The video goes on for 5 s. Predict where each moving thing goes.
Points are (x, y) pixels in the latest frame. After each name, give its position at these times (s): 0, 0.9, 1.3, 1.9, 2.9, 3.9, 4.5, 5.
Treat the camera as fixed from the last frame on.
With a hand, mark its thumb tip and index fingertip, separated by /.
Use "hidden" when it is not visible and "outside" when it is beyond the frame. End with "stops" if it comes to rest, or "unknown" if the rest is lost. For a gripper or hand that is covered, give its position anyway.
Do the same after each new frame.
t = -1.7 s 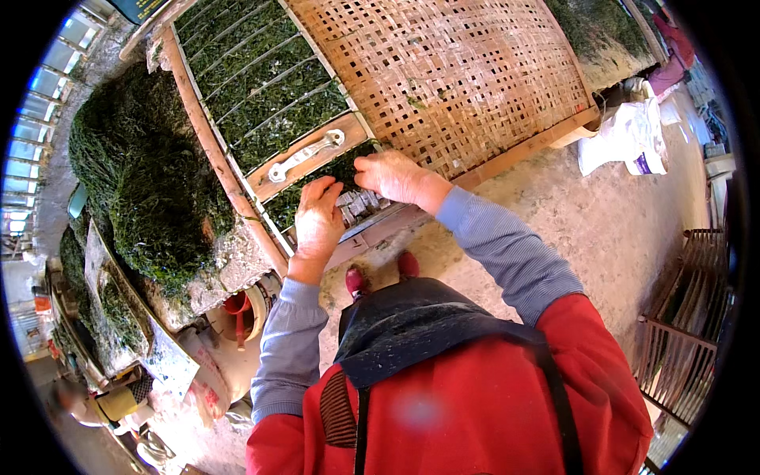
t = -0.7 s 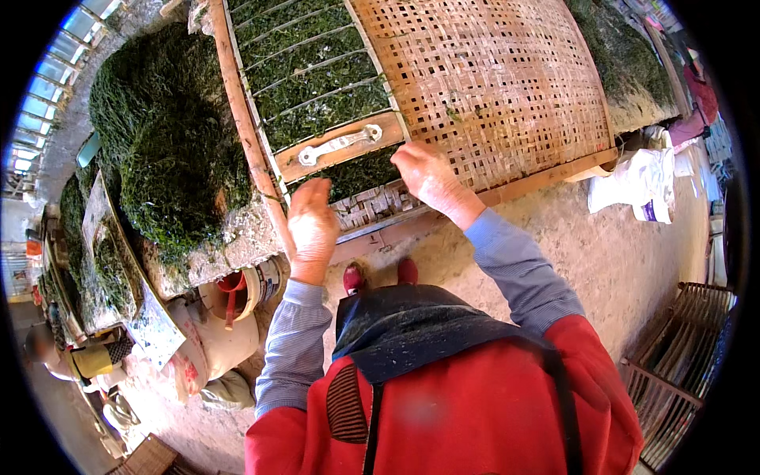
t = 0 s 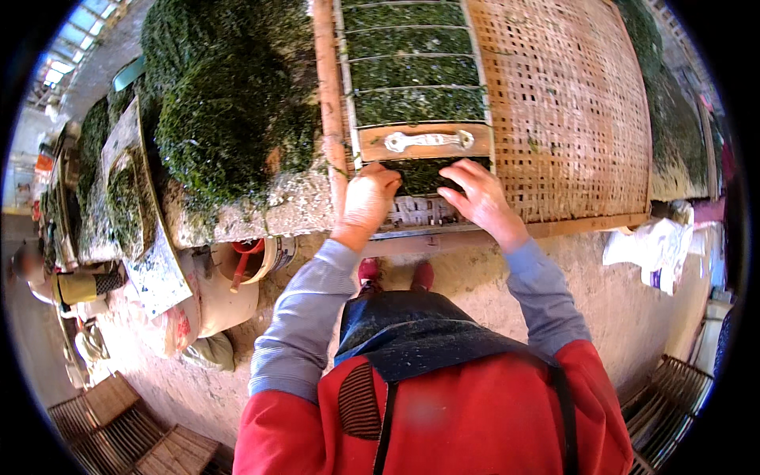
wooden press block with metal handle: (426, 141) (426, 141) (426, 141) (426, 141) (426, 141) (426, 158) (422, 176) (432, 180)
left hand: (395, 186)/(397, 180) (324, 166)/(322, 160) (396, 180)/(409, 167) (328, 182)/(335, 160) (379, 198)/(393, 188) (363, 184)/(351, 169) (416, 203)/(401, 152) (230, 161)/(227, 144)
right hand: (442, 190)/(446, 178) (437, 177)/(448, 178) (477, 179)/(480, 165) (404, 196)/(406, 184) (423, 181)/(428, 174) (427, 173)/(424, 167) (427, 170)/(429, 140) (278, 181)/(278, 140)

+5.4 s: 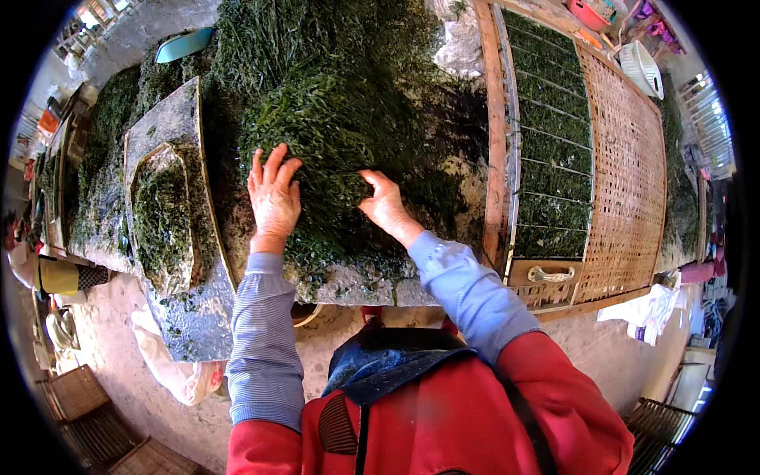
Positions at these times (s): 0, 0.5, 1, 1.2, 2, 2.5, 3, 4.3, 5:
bunch of green seaweed strands: (350, 196) (362, 196) (418, 169) (460, 122) (427, 208) (418, 152) (395, 159) (370, 174) (397, 160)
left hand: (295, 184)/(301, 163) (296, 204)/(303, 176) (302, 204)/(306, 172) (324, 128)/(321, 116) (423, 193)/(428, 193) (424, 98)/(432, 90) (402, 121)/(408, 113) (359, 95)/(390, 97) (398, 124)/(404, 143)
right hand: (361, 204)/(358, 172) (380, 197)/(371, 183) (442, 141)/(431, 123) (498, 77)/(485, 50) (443, 198)/(448, 191) (431, 195)/(426, 191) (398, 182)/(405, 178) (362, 235)/(359, 218) (398, 164)/(386, 143)

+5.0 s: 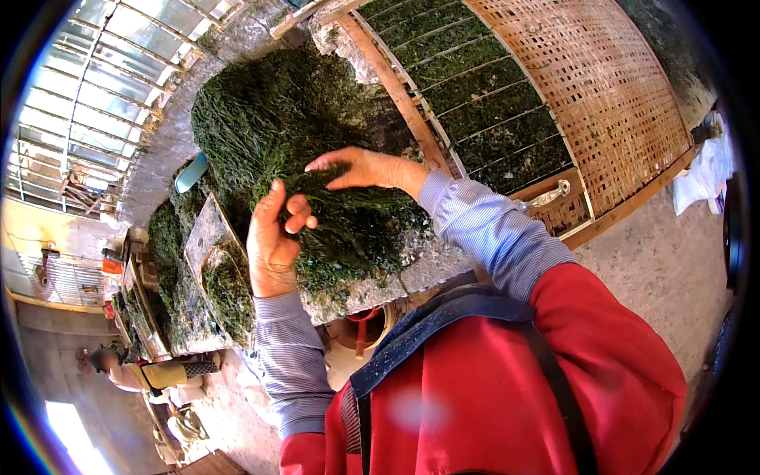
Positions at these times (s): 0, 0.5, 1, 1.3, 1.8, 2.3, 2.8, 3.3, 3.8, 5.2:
bunch of green seaweed strands: (311, 192) (260, 176) (286, 220) (319, 242) (496, 204) (563, 207) (547, 221) (509, 237) (516, 238) (518, 244)
left hand: (276, 181)/(293, 186) (157, 162)/(177, 132) (238, 189)/(267, 176) (307, 241)/(328, 221) (461, 268)/(467, 258) (526, 238)/(523, 240) (496, 242)/(490, 254) (459, 259)/(460, 256) (418, 205)/(399, 182) (425, 229)/(426, 209)
right hand: (325, 191)/(316, 181) (378, 199)/(384, 196) (382, 189)/(385, 184) (337, 222)/(319, 234) (532, 118)/(512, 116) (595, 161)/(596, 163) (605, 180)/(614, 171) (545, 220)/(554, 218) (549, 220)/(559, 218) (552, 222)/(562, 221)

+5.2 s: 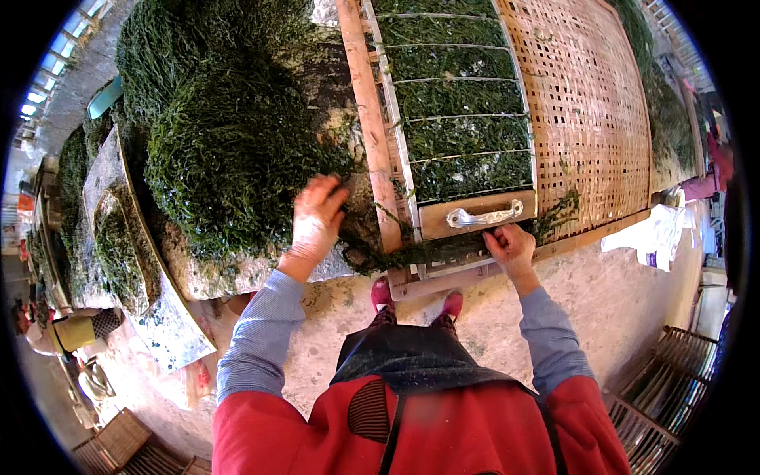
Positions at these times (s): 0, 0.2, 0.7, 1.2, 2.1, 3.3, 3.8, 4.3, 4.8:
bunch of green seaweed strands: (442, 249) (437, 246) (433, 237) (461, 230) (478, 227) (448, 241) (457, 234) (437, 242) (437, 242)
left hand: (338, 211)/(344, 189) (337, 186)/(324, 166) (256, 251)/(248, 240) (432, 240)/(436, 220) (456, 262)/(478, 234) (500, 258)/(503, 227) (445, 246)/(441, 238) (292, 230)/(259, 236) (351, 223)/(345, 213)
right hand: (486, 236)/(498, 238) (484, 234)/(497, 236) (477, 229)/(492, 232) (501, 224)/(502, 222) (500, 251)/(495, 240) (518, 235)/(515, 224) (492, 259)/(493, 240) (457, 269)/(467, 237) (448, 271)/(465, 236)

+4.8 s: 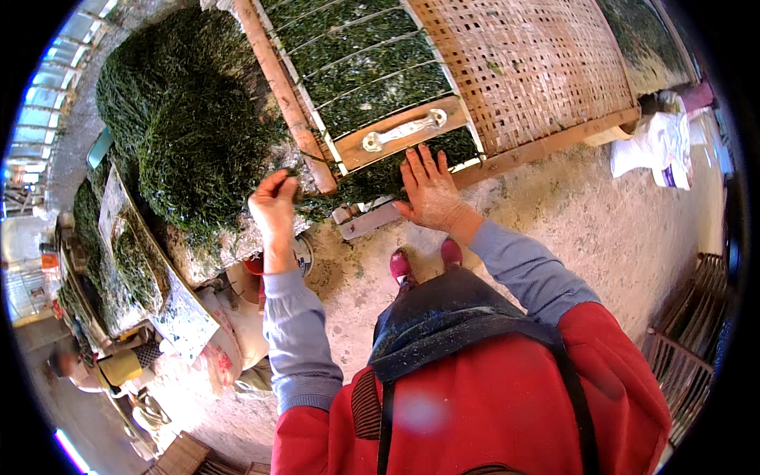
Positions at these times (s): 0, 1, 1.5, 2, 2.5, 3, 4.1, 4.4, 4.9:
bunch of green seaweed strands: (382, 178) (419, 157) (410, 162) stops
left hand: (292, 179)/(286, 172) (391, 172)/(387, 165) (369, 183)/(366, 173) (370, 187)/(366, 175) (371, 178)/(373, 164) (384, 177)/(385, 173) (332, 255)/(330, 247) (389, 194)/(401, 175) (404, 191)/(411, 175)
right hand: (400, 203)/(406, 165) (370, 222)/(357, 192) (379, 220)/(371, 195) (412, 169)/(408, 162) (399, 182)/(398, 178) (433, 170)/(420, 156) (392, 165)/(388, 166) (421, 148)/(417, 144) (457, 172)/(442, 167)

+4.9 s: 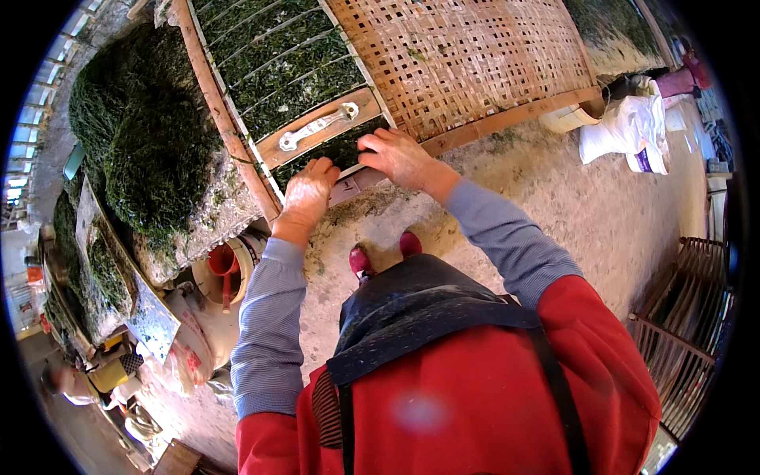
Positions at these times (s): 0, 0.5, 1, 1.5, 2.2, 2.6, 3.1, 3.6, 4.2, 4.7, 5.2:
left hand: (330, 186)/(336, 170) (335, 163)/(334, 160) (244, 176)/(214, 169) (225, 151)/(221, 144) (332, 149)/(333, 137) (319, 191)/(320, 165) (309, 205)/(300, 174) (305, 205)/(300, 179) (222, 195)/(207, 190) (220, 167)/(217, 157) (302, 162)/(305, 143)
right hand: (382, 164)/(365, 159) (352, 176)/(340, 156) (352, 185)/(353, 153) (345, 188)/(353, 155) (392, 138)/(390, 127) (363, 167)/(359, 148) (369, 166)/(369, 137) (337, 183)/(341, 166) (356, 179)/(363, 145) (348, 181)/(367, 147) (374, 163)/(374, 150)

